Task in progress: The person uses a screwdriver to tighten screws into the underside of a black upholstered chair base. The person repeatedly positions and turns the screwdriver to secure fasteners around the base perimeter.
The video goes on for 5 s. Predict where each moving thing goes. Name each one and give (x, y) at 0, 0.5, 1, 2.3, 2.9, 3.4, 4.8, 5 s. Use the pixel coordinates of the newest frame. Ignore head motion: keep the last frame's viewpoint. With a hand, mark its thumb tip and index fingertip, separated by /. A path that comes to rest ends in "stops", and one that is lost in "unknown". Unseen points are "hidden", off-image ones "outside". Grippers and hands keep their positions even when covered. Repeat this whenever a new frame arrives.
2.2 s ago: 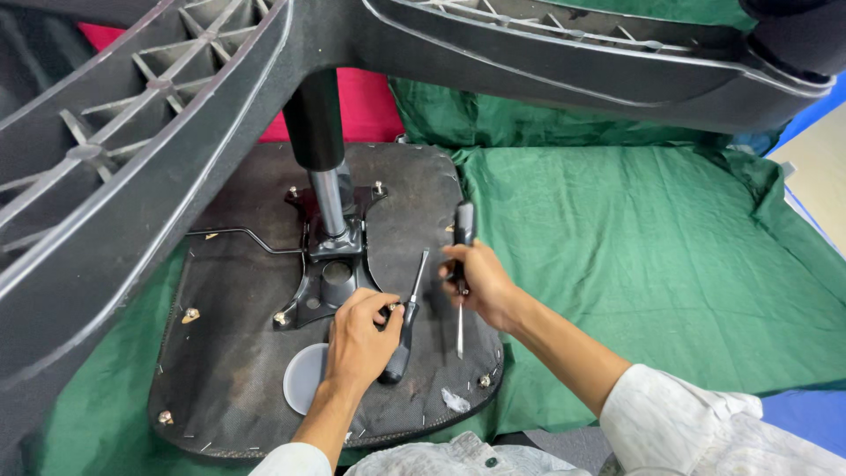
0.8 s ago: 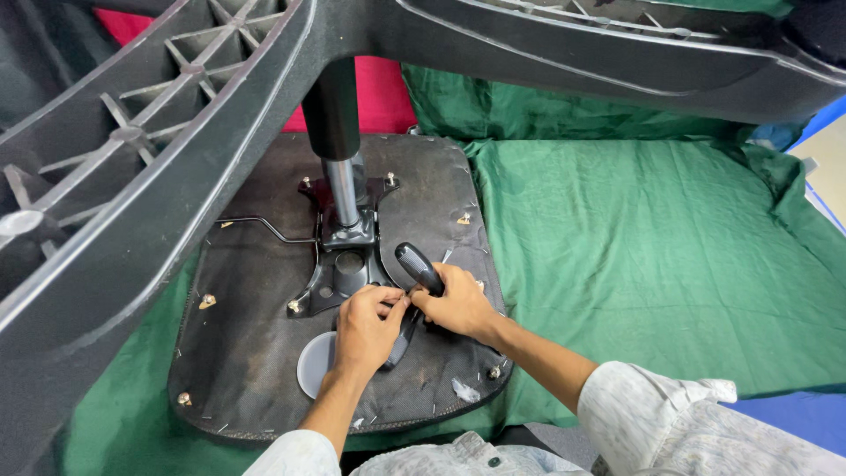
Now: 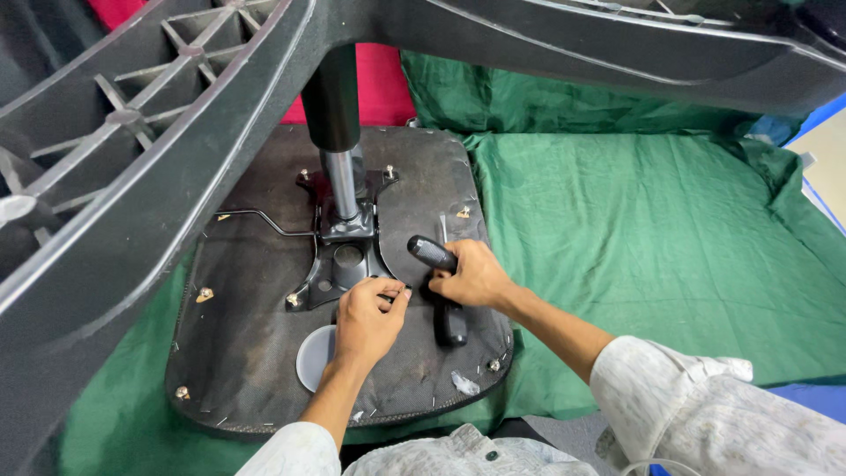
large black-handled screwdriver: (448, 262) (455, 239) (420, 218) (455, 221) (418, 281) (419, 278) (427, 266) (427, 246)
black-handled flathead screwdriver: (448, 299) (439, 246) stops
right hand: (438, 282)/(451, 280) (433, 252)/(455, 249) (405, 214)/(405, 208) (419, 224)/(434, 231) (397, 288)/(412, 297) (404, 285)/(416, 298) (416, 270)/(418, 279) (412, 248)/(420, 257)

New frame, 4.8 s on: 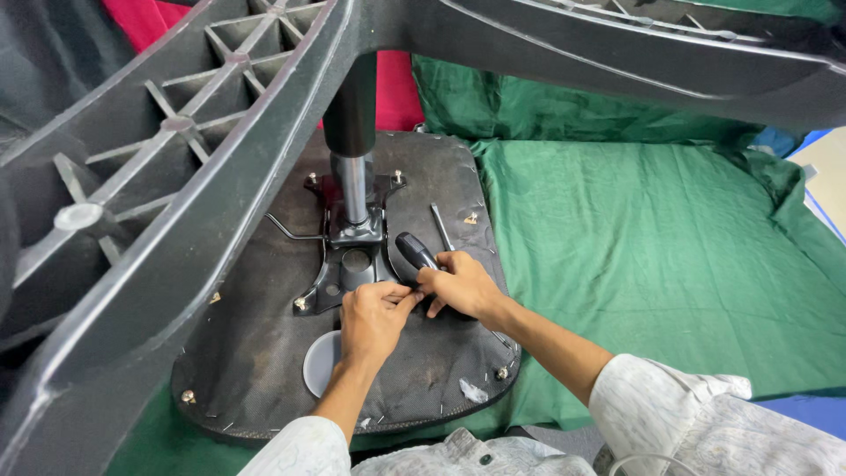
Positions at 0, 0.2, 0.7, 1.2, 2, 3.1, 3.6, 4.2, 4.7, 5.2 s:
large black-handled screwdriver: (432, 271) (433, 251) (426, 223) (417, 239) (440, 226) (423, 283) (425, 283) (432, 250) (438, 223) (432, 240)
right hand: (421, 275)/(423, 284) (418, 253)/(426, 262) (405, 233)/(425, 227) (410, 260)/(408, 238) (422, 239)/(415, 219) (405, 286)/(415, 281) (408, 289)/(419, 288) (411, 257)/(425, 270) (423, 247)/(425, 225) (414, 258)/(418, 238)

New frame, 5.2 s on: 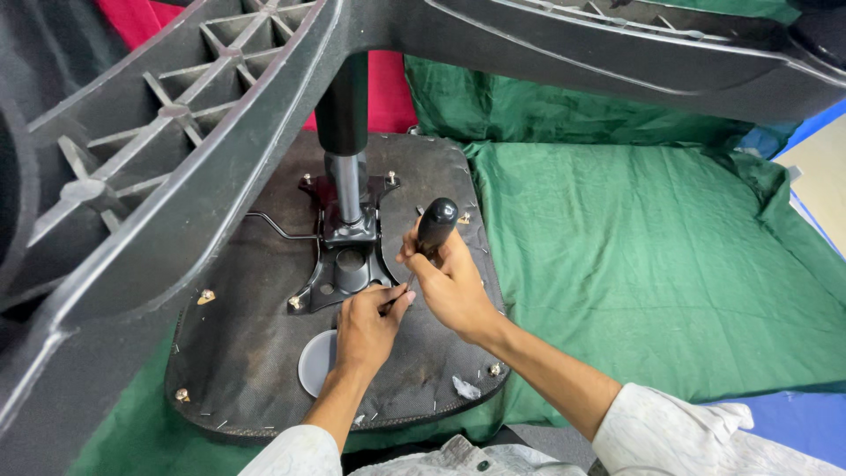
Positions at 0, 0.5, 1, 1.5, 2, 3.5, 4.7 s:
large black-handled screwdriver: (427, 241) (410, 235) (448, 217) (418, 280) (430, 281) (428, 283) (443, 230)
left hand: (411, 295)/(403, 284) (411, 296)/(401, 288) (415, 297)/(405, 288) (413, 313)/(398, 294) (408, 290)/(406, 290) (408, 290)/(404, 284) (410, 314)/(406, 285)
right hand: (409, 259)/(413, 239) (389, 258)/(410, 246) (430, 224)/(427, 219) (411, 291)/(414, 289) (416, 285)/(420, 290) (415, 286)/(419, 287) (421, 225)/(427, 226)

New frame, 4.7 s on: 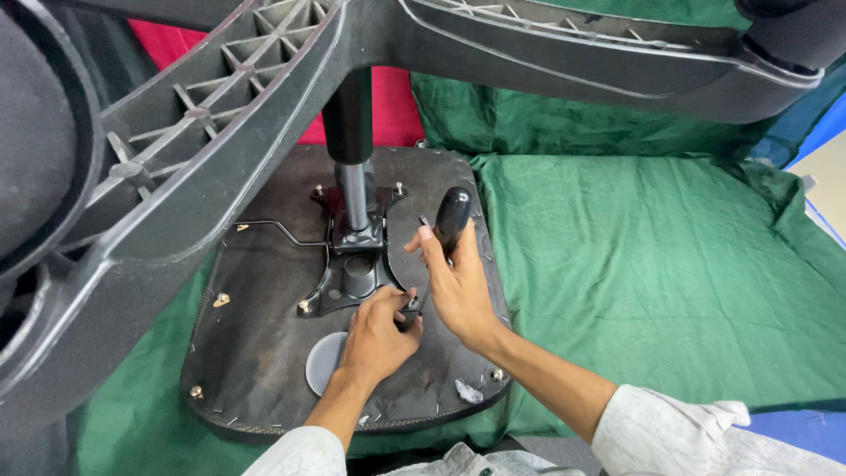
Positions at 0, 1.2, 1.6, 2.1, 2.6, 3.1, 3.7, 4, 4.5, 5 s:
large black-handled screwdriver: (446, 238) (414, 258) (411, 246) (449, 232) (431, 287) (436, 290) (440, 290) (436, 287) (443, 283) (463, 259)
left hand: (417, 321)/(413, 292) (417, 306)/(407, 295) (416, 304)/(403, 295) (416, 304)/(408, 295) (405, 307)/(409, 294) (408, 309)/(404, 306) (415, 302)/(408, 302) (411, 303)/(411, 295) (421, 306)/(408, 298) (375, 333)/(380, 298)
right hand: (425, 233)/(431, 234) (391, 271)/(405, 252) (398, 267)/(412, 252) (433, 243)/(435, 224) (415, 301)/(431, 307) (417, 299)/(427, 306) (419, 295)/(425, 301) (418, 298)/(427, 301) (419, 280)/(418, 288) (449, 247)/(444, 258)

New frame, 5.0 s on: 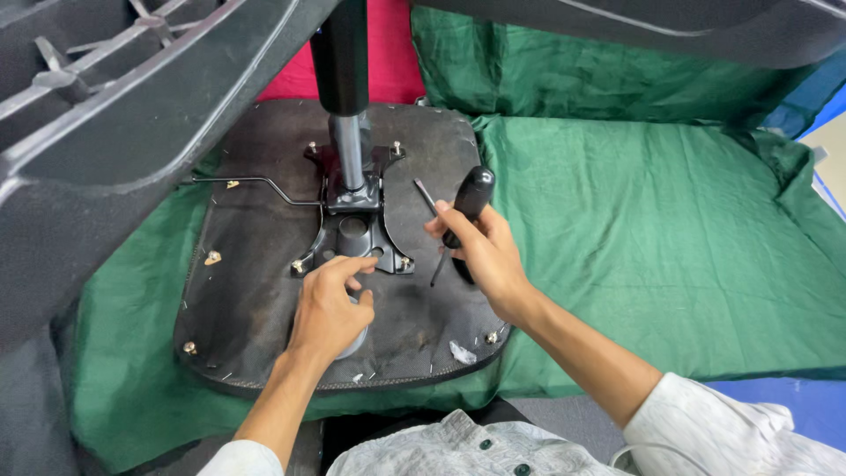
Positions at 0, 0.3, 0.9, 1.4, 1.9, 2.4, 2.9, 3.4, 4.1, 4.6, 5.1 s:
large black-handled screwdriver: (461, 219) (488, 235) (543, 288) (548, 307) (548, 305) (547, 305) (520, 306) (534, 303) (527, 309) (535, 314) (534, 298)
left hand: (369, 294)/(374, 259) (392, 323)/(397, 290) (492, 342)/(490, 325) (494, 343)/(494, 332) (496, 334)/(492, 330) (494, 339)/(491, 327) (493, 342)/(492, 328) (494, 341)/(492, 329) (490, 337)/(490, 328) (494, 337)/(488, 331) (495, 342)/(492, 331)
right hand: (446, 206)/(441, 219) (474, 220)/(463, 234) (520, 290)/(522, 292) (523, 308)/(529, 306) (519, 317)/(526, 303) (515, 323)/(529, 299) (500, 327)/(498, 311) (507, 322)/(519, 301) (502, 326)/(509, 306) (510, 331)/(507, 315) (504, 319)/(513, 297)

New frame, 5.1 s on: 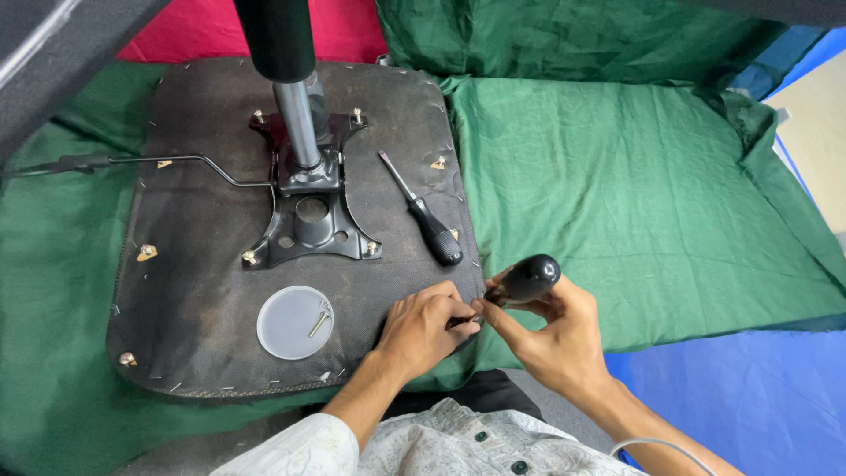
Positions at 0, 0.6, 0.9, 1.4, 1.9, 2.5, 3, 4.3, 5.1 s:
large black-handled screwdriver: (518, 286) (516, 227) (477, 227) (464, 235) (510, 196) (506, 183) (496, 172) (487, 178) (501, 180)
left hand: (474, 329)/(470, 317) (465, 332)/(456, 312) (486, 337)/(436, 256) (449, 243)/(410, 233) (450, 250)/(446, 220) (462, 235)/(455, 236) stops
right hand: (487, 308)/(496, 284) (486, 224)/(499, 232) (456, 232)/(457, 225) (446, 239)/(443, 236) (485, 194)/(486, 184) (475, 182)/(489, 176) (477, 188)/(497, 170) (463, 185)/(485, 172) (468, 188)/(489, 174)

